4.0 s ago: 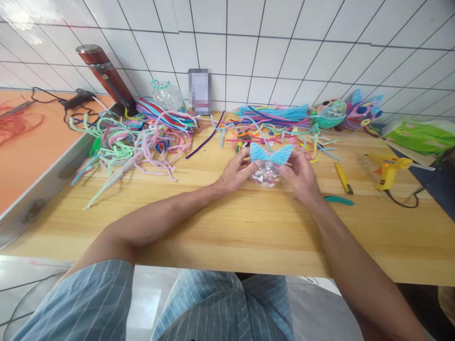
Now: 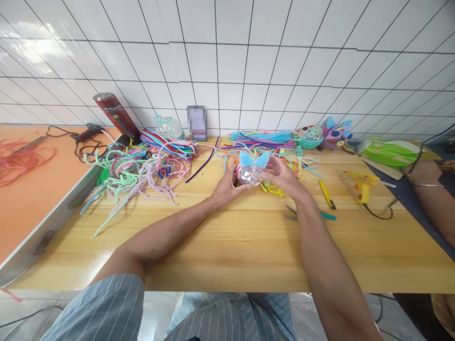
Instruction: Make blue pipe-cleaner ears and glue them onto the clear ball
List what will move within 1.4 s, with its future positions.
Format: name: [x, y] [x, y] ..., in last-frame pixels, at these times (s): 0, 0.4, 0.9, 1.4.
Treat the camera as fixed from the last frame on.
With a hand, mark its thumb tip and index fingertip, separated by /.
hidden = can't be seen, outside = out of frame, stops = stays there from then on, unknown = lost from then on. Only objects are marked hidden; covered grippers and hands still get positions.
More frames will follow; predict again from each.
left hand: [252, 185]/[242, 166] [252, 184]/[242, 162] [252, 190]/[239, 165] [239, 171]/[236, 164]
right hand: [258, 174]/[264, 159] [275, 184]/[276, 169] [281, 188]/[282, 176] [303, 183]/[297, 183]

